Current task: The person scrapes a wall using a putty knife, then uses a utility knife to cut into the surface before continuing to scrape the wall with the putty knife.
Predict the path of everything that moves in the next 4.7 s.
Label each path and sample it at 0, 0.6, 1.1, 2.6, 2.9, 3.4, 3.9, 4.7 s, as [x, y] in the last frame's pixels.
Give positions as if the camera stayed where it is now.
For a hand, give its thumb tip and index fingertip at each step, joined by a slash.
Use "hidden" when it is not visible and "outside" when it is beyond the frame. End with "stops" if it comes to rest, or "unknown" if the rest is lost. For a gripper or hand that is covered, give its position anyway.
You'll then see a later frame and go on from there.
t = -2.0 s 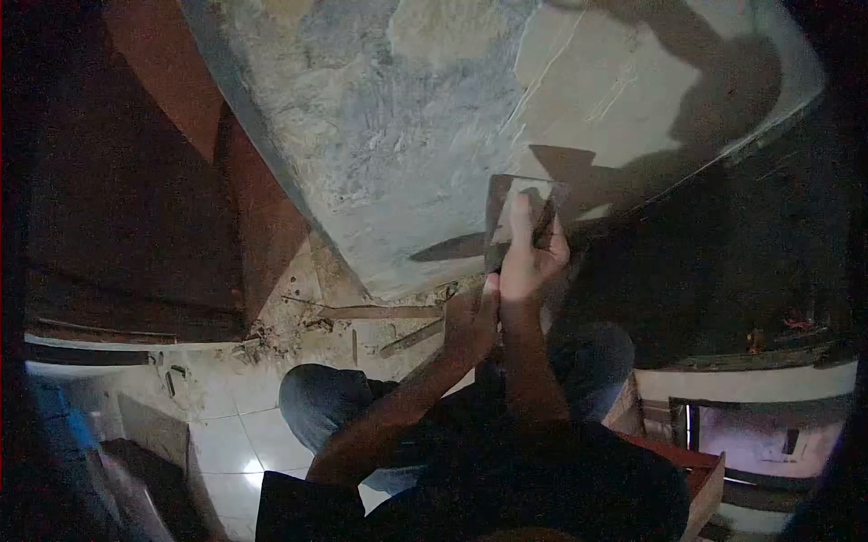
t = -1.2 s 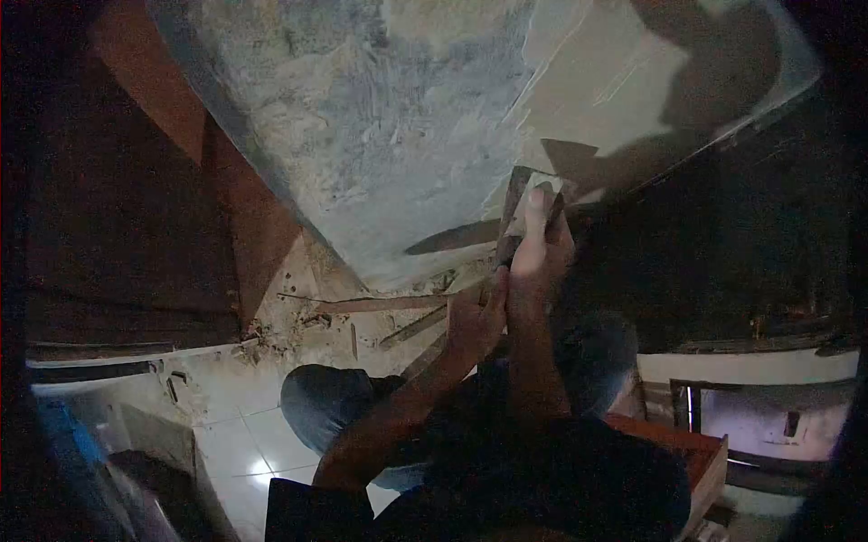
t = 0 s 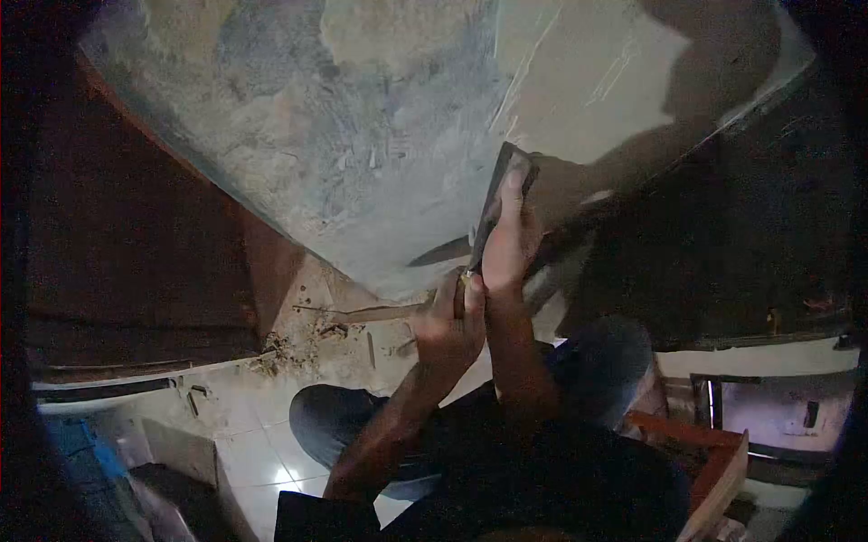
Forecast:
putty knife with wide metal blade and yellow handle: [488, 228] [467, 240] [454, 245] [459, 240] [461, 240] [474, 220] [482, 235] [473, 239]
left hand: [475, 288]/[469, 273] [447, 302]/[438, 265] [436, 309]/[425, 272] [453, 295]/[436, 274] [457, 299]/[437, 275] [468, 283]/[453, 286] [470, 306]/[454, 302] [465, 303]/[449, 299]
right hand: [515, 172]/[491, 187] [498, 193]/[471, 228] [484, 196]/[461, 221] [491, 177]/[461, 191] [489, 183]/[464, 197] [508, 159]/[501, 157] [519, 177]/[514, 176] [504, 184]/[498, 185]

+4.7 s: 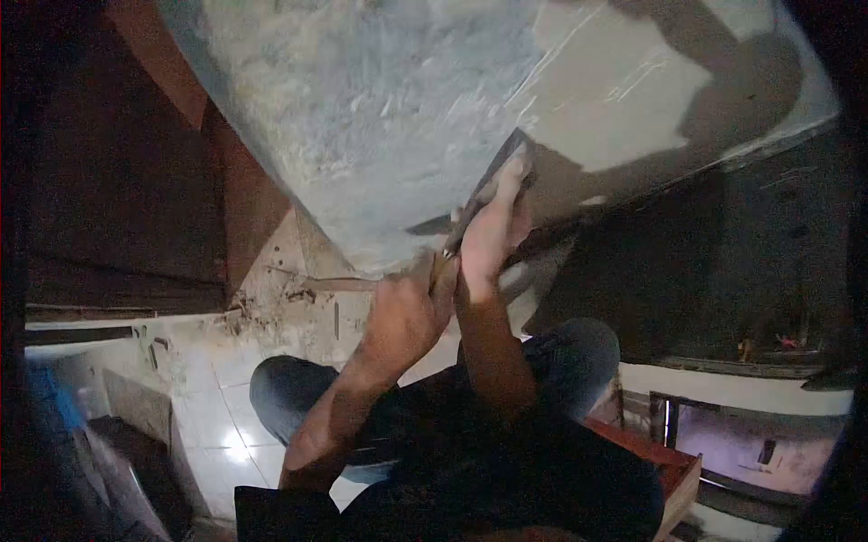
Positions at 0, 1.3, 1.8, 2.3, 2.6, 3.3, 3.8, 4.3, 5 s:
putty knife with wide metal blade and yellow handle: [472, 214] [495, 205] stops
left hand: [456, 276]/[439, 270] [481, 265]/[460, 259] [481, 261]/[465, 254] [478, 254]/[465, 252] [476, 253]/[463, 251] [486, 249]/[467, 253] [482, 258]/[468, 262] [483, 257]/[465, 252] [483, 251]/[470, 254]
right hand: [511, 165]/[503, 167] [546, 149]/[530, 148] [541, 154]/[529, 153] [547, 154]/[528, 150] [548, 151]/[528, 151] [550, 147]/[543, 137] [549, 157]/[539, 152] [551, 148]/[540, 144] [559, 145]/[543, 137]

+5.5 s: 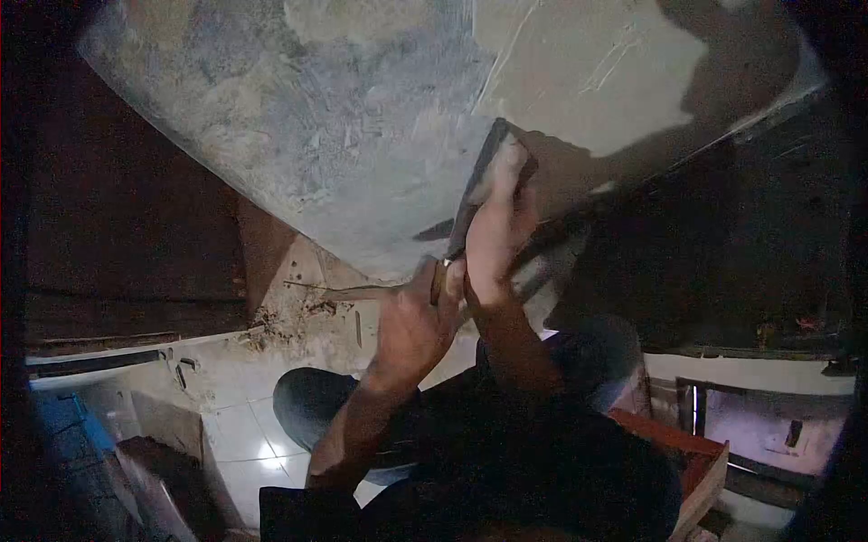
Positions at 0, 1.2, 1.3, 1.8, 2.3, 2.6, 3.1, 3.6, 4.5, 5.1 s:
putty knife with wide metal blade and yellow handle: [467, 214] [466, 221] [468, 210] [468, 226] [483, 217] [478, 215] [491, 204] [480, 218] [513, 251] [471, 280]
left hand: [456, 269]/[440, 278] [459, 271]/[443, 287] [462, 262]/[447, 278] [465, 272]/[447, 288] [475, 269]/[462, 284] [471, 267]/[463, 285] [484, 261]/[474, 277] [480, 271]/[464, 286] [504, 300]/[487, 279] [441, 319]/[437, 311]
right hand: [519, 153]/[499, 155] [511, 157]/[492, 162] [518, 148]/[500, 153] [520, 155]/[490, 168] [531, 161]/[513, 162] [524, 163]/[509, 162] [547, 146]/[526, 145] [532, 156]/[513, 149] [516, 274]/[492, 254] [424, 314]/[429, 309]

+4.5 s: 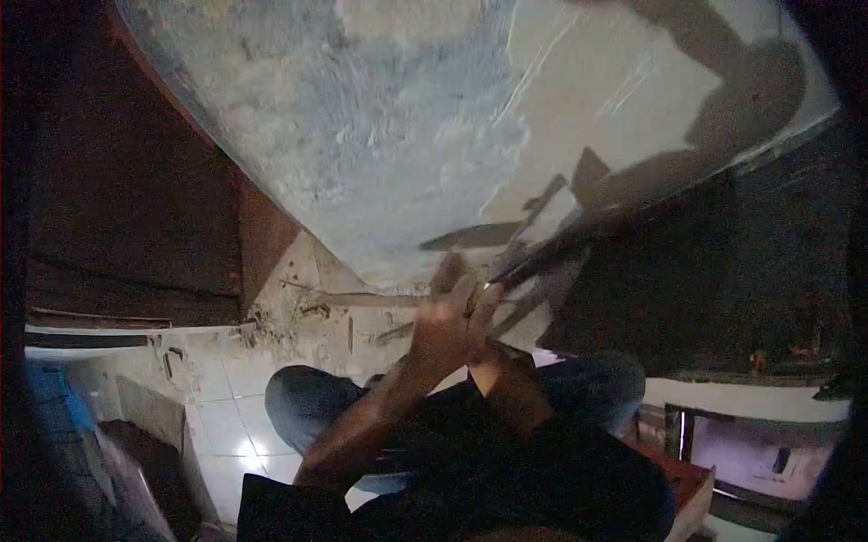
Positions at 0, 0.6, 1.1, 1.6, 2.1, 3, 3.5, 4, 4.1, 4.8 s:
putty knife with wide metal blade and yellow handle: [513, 257] [469, 287] [470, 292] [492, 247] [468, 240] [476, 233] [478, 229] [479, 226] [480, 232] [477, 233]
left hand: [501, 305]/[485, 284] [436, 323]/[432, 315] [449, 320]/[436, 311] [463, 293]/[449, 276] [450, 282]/[433, 296] [466, 278]/[441, 300] [465, 278]/[443, 301] [465, 272]/[440, 291] [468, 275]/[446, 295] [463, 280]/[438, 300]
right hand: [513, 283]/[491, 263] [417, 322]/[422, 317] [405, 334]/[402, 306] [503, 239]/[482, 224] [506, 176]/[522, 173] [528, 160]/[514, 161] [526, 156]/[518, 164] [532, 151]/[521, 160] [531, 154]/[521, 159] [532, 159]/[514, 160]

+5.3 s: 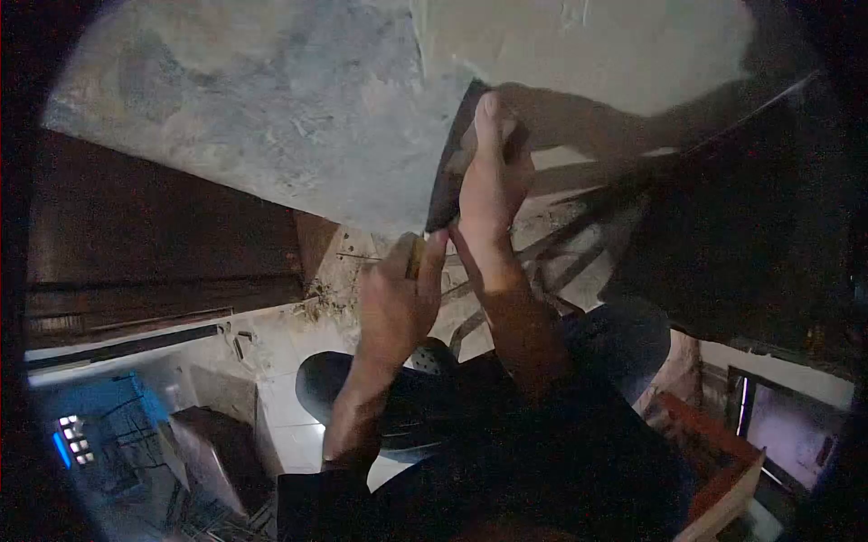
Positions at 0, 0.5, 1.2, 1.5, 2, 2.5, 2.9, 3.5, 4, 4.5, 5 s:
putty knife with wide metal blade and yellow handle: [449, 190] [455, 178] [433, 206] [439, 203] [444, 198] [448, 205] [455, 203] [464, 196] [464, 208] [494, 193] [479, 212]
left hand: [441, 239]/[425, 258] [445, 232]/[424, 244] [419, 254]/[404, 274] [431, 251]/[417, 259] [433, 245]/[413, 259] [433, 254]/[424, 261] [440, 257]/[438, 250] [443, 246]/[436, 247] [452, 253]/[453, 243] [484, 238]/[467, 254] [479, 265]/[464, 258]
right hand: [492, 101]/[488, 112] [504, 98]/[495, 107] [475, 130]/[474, 133] [482, 129]/[476, 135] [488, 129]/[479, 137] [488, 135]/[486, 139] [497, 140]/[485, 146] [514, 133]/[500, 141] [508, 142]/[499, 151] [531, 132]/[528, 145] [509, 146]/[509, 157]

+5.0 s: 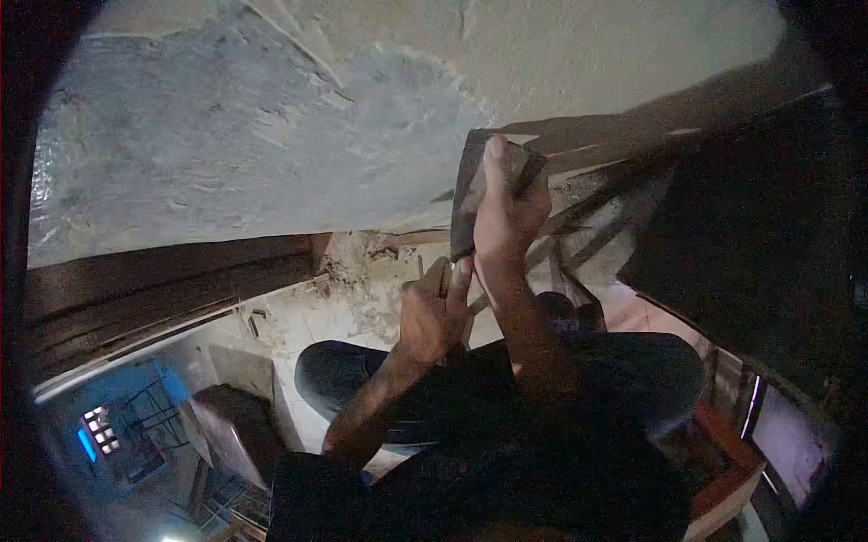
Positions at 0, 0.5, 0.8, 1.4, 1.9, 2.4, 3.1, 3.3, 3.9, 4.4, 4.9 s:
putty knife with wide metal blade and yellow handle: [465, 220] [463, 224] [462, 220] [481, 205] [474, 202] [485, 208] [440, 232] [450, 224] [451, 219] [450, 213] [437, 214]
left hand: [468, 278]/[452, 267] [459, 305]/[449, 277] [457, 291]/[454, 263] [464, 272]/[460, 250] [463, 260]/[459, 258] [482, 268]/[477, 255] [486, 313]/[460, 271] [483, 313]/[463, 265] [477, 288]/[464, 263] [476, 269]/[461, 242] [451, 264]/[446, 242]
right hand: [497, 141]/[501, 150] [507, 134]/[494, 147] [509, 134]/[497, 141] [538, 120]/[520, 135] [514, 122]/[509, 129] [519, 141]/[540, 132] [397, 165]/[454, 104] [429, 159]/[471, 109] [443, 133]/[471, 110] [444, 126]/[458, 114] [451, 127]/[461, 112]

